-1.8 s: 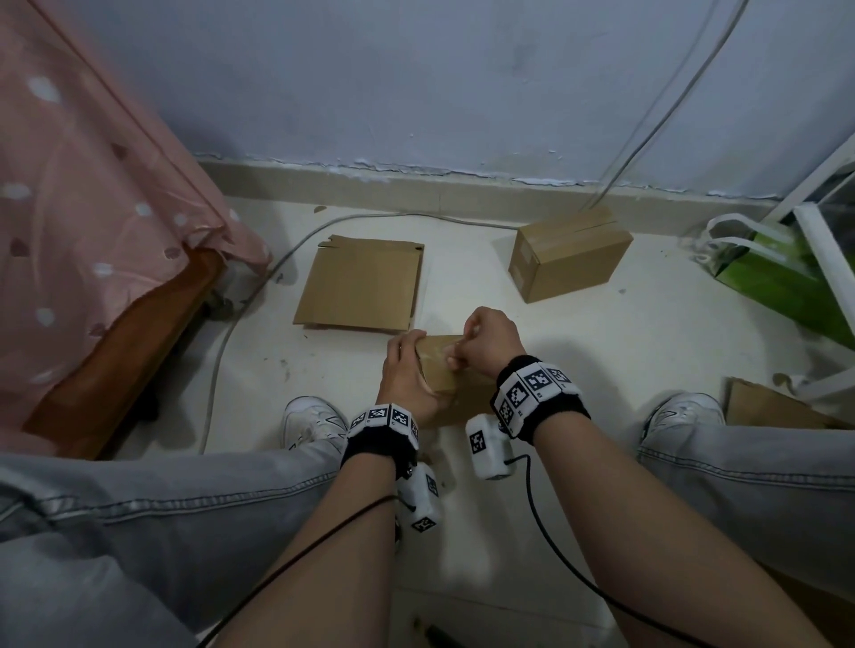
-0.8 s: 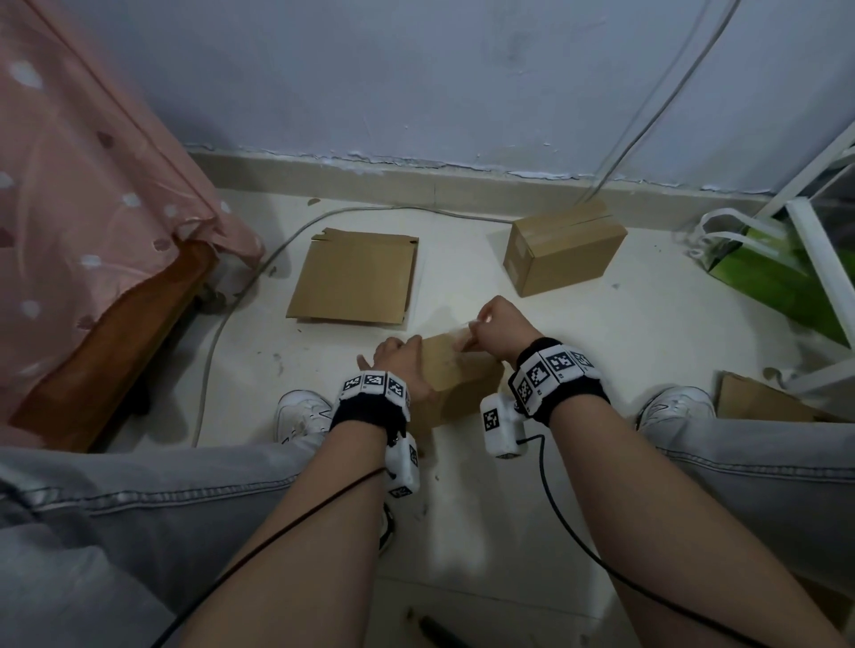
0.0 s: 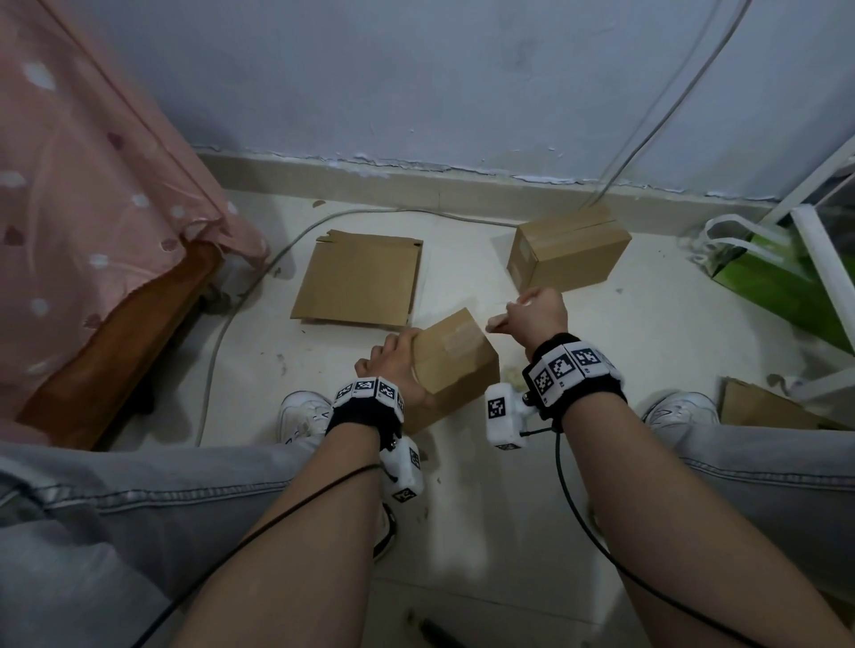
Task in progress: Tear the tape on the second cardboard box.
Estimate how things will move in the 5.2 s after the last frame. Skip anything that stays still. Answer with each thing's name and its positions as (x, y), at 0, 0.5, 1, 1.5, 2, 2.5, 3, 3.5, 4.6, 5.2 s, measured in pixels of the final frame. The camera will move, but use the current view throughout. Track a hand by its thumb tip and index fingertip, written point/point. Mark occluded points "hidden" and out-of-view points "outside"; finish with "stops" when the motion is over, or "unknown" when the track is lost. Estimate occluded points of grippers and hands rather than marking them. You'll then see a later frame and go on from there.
strip of clear packing tape: (485, 329) (539, 284) (481, 323) (464, 318) (456, 304) (468, 333) (497, 330) (476, 315) (450, 331) (469, 318)
left hand: (435, 406)/(418, 332) (418, 410)/(399, 339) (431, 417)/(400, 347) (430, 420)/(409, 346) (470, 379)/(445, 303) (463, 389)/(435, 320) (444, 396)/(415, 328) (441, 392)/(402, 339) (464, 389)/(428, 325) (457, 390)/(421, 327)
right hand: (515, 310)/(516, 300) (572, 280)/(580, 267) (486, 285)/(488, 290) (456, 337)/(465, 337) (454, 324)/(454, 328) (474, 336)/(472, 339) (506, 331)/(512, 335) (496, 316)/(495, 312) (453, 343)/(459, 338) (474, 330)/(464, 335)

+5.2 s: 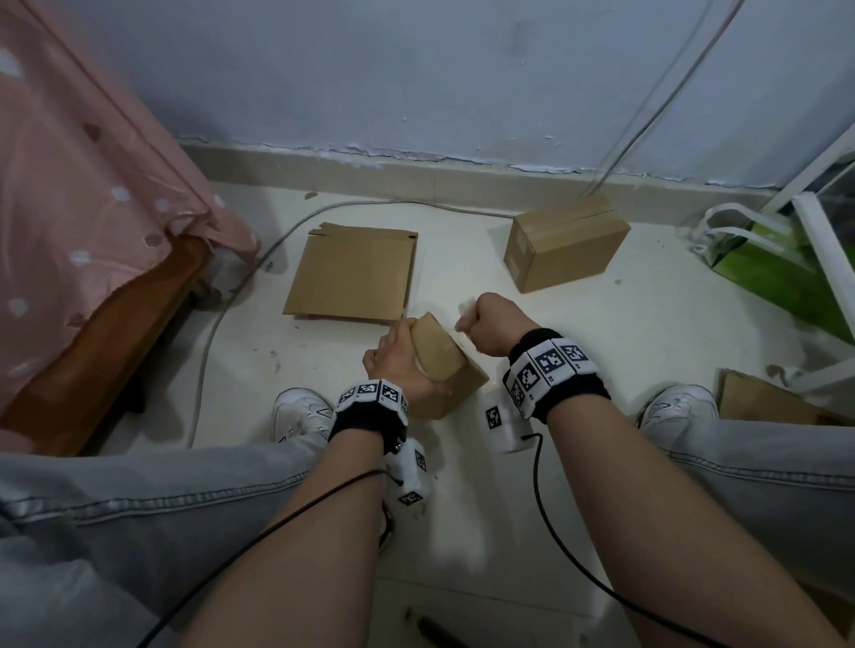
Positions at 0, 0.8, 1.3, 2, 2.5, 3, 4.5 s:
small brown cardboard box: (442, 365) (446, 363) (432, 368) (445, 389) (448, 366) (436, 353) (446, 369)
strip of clear packing tape: (465, 313) (486, 322) (475, 313) (438, 345) (453, 339) (473, 318) (467, 313)
left hand: (453, 387)/(416, 323) (425, 407)/(394, 340) (419, 397)/(369, 316) (423, 415)/(409, 350) (429, 399)/(408, 337) (411, 402)/(383, 341) (448, 394)/(422, 321)
right hand: (470, 325)/(459, 331) (503, 312)/(501, 309) (481, 300)/(495, 296) (431, 354)/(451, 337) (457, 349)/(476, 344) (494, 307)/(497, 301) (482, 300)/(477, 298)

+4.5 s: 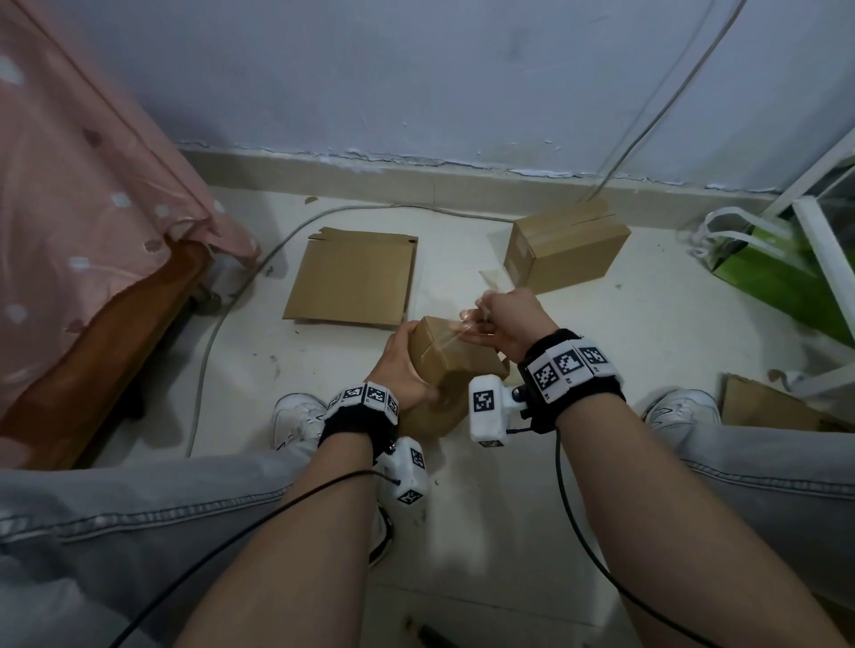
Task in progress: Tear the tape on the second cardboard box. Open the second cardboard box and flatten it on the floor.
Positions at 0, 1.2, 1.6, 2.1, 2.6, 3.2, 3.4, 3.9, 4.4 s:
small brown cardboard box: (446, 374) (417, 353) (434, 367) (442, 362) (448, 359) (445, 366) (450, 353) (433, 354) (433, 345)
strip of clear packing tape: (468, 318) (576, 279) (559, 314) (539, 356) (513, 390) hidden hidden hidden hidden
left hand: (449, 400)/(422, 327) (421, 371)/(366, 318) (442, 385)/(387, 326) (441, 378)/(393, 322) (447, 371)/(402, 318) (462, 333)/(391, 318) (444, 302)/(411, 312) (433, 319)/(416, 314) (425, 347)/(386, 307)
right hand: (482, 305)/(477, 303) (587, 289)/(599, 296) (529, 344)/(527, 346) (533, 356)/(538, 354) (523, 396)/(520, 404) (480, 307)/(489, 332) (436, 306)/(486, 303) (423, 374)/(449, 301) (446, 328)/(431, 318)

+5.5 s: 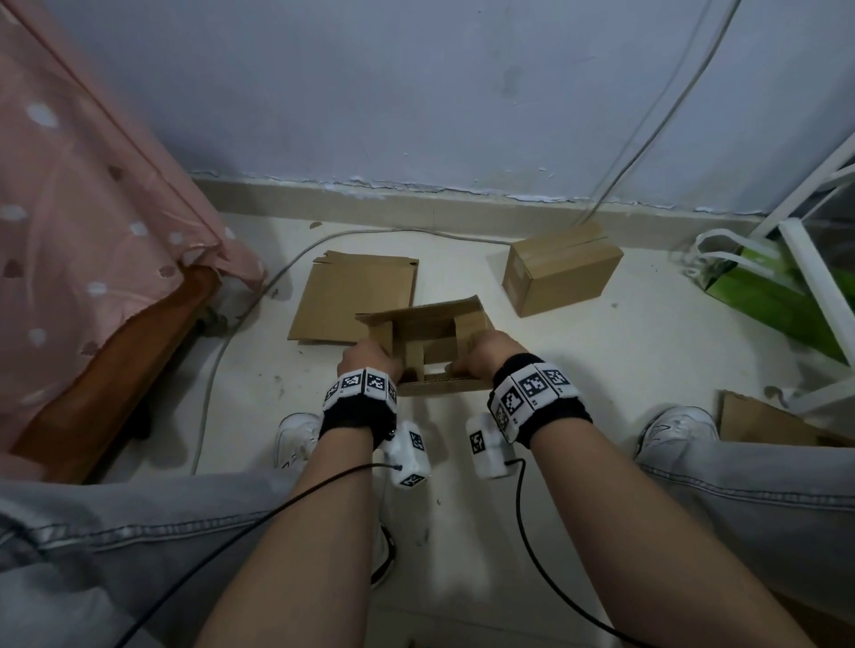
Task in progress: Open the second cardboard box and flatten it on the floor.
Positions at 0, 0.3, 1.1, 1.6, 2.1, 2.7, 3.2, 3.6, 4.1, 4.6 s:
small brown cardboard box: (430, 347) (448, 348) (456, 329) (441, 350) (448, 358) (440, 354) (452, 355) (470, 341) (487, 345) (454, 362)
left hand: (395, 362)/(389, 376) (397, 350)/(397, 361) (429, 371)/(389, 314) (397, 334)/(396, 360) (425, 325)/(418, 375) (427, 368)/(397, 376) (404, 366)/(407, 373) (434, 341)/(421, 319) (454, 381)/(456, 343) (407, 346)/(394, 352)
right hand: (452, 367)/(479, 349) (482, 359)/(526, 330) (520, 310)/(516, 323) (479, 326)/(478, 299) (465, 328)/(473, 334) (449, 314)/(480, 337) (490, 333)/(497, 331) (538, 328)/(521, 321) (540, 316)/(538, 328) (510, 334)/(518, 334)

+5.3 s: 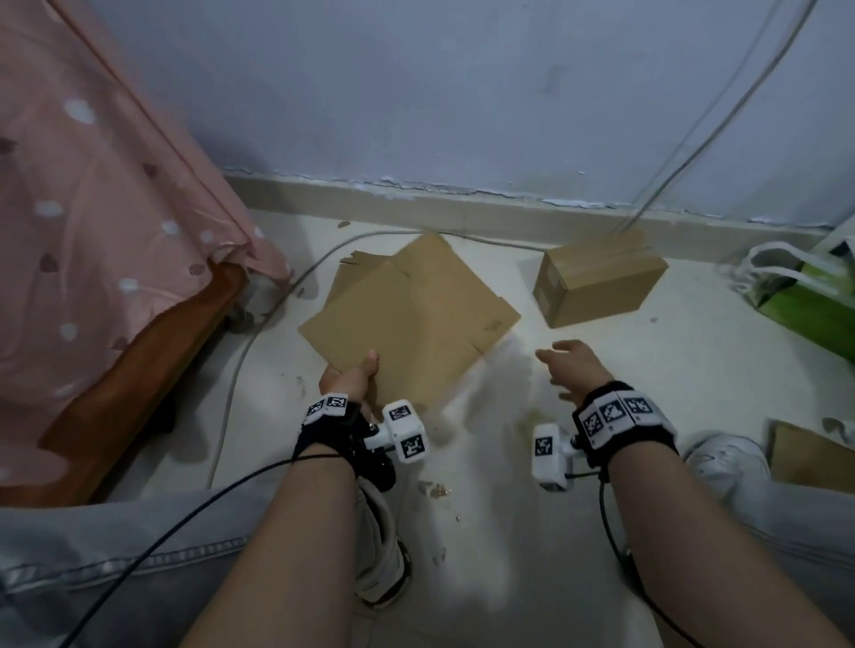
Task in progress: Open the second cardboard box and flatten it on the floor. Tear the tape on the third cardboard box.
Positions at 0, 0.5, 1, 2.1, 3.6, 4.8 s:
small brown cardboard box: (407, 325) (365, 290) (384, 297) stops
small brown cardboard box: (598, 278) (598, 278) (593, 270) (529, 297) (471, 379) (469, 379)
left hand: (375, 351)/(361, 356) (384, 349)/(371, 348) (392, 336)/(389, 348) (434, 325)/(443, 329) (463, 357)/(417, 342) (460, 359)/(415, 343)
right hand: (534, 349)/(547, 346) (548, 355)/(537, 344) (585, 289)/(598, 263) (522, 317)/(546, 252) (491, 369)/(499, 361) (503, 359)/(504, 359)

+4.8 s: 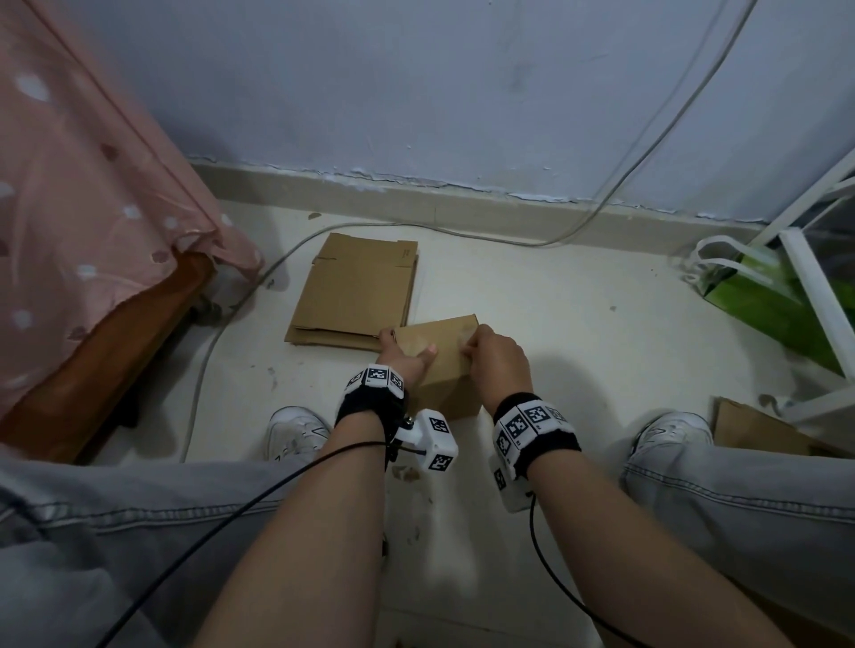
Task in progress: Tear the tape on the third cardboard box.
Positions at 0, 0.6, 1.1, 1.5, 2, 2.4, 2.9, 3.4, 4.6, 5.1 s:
small brown cardboard box: (441, 365) (444, 365) (440, 369) (430, 365) (428, 366) (425, 367) (424, 376) (402, 379) (416, 388) (419, 353)
strip of clear packing tape: (466, 341) (494, 345) (483, 345) (473, 348) (464, 344) (449, 345) (442, 349) (442, 371) (453, 368) (496, 329)
left hand: (432, 346)/(388, 331) (431, 347)/(388, 332) (434, 349)/(392, 333) (418, 348)/(378, 335) (420, 352)/(377, 337) (436, 337)/(399, 314) (440, 341)/(394, 329) (391, 341)/(351, 330) (401, 369)/(364, 361) (412, 395)/(345, 353)
right hand: (473, 344)/(474, 345) (506, 348)/(505, 340) (499, 337)/(482, 348) (493, 332)/(477, 329) (461, 337)/(475, 344) (452, 354)/(452, 349) (440, 355)/(441, 357) (473, 373)/(467, 367) (464, 368)/(470, 375) (515, 319)/(515, 317)

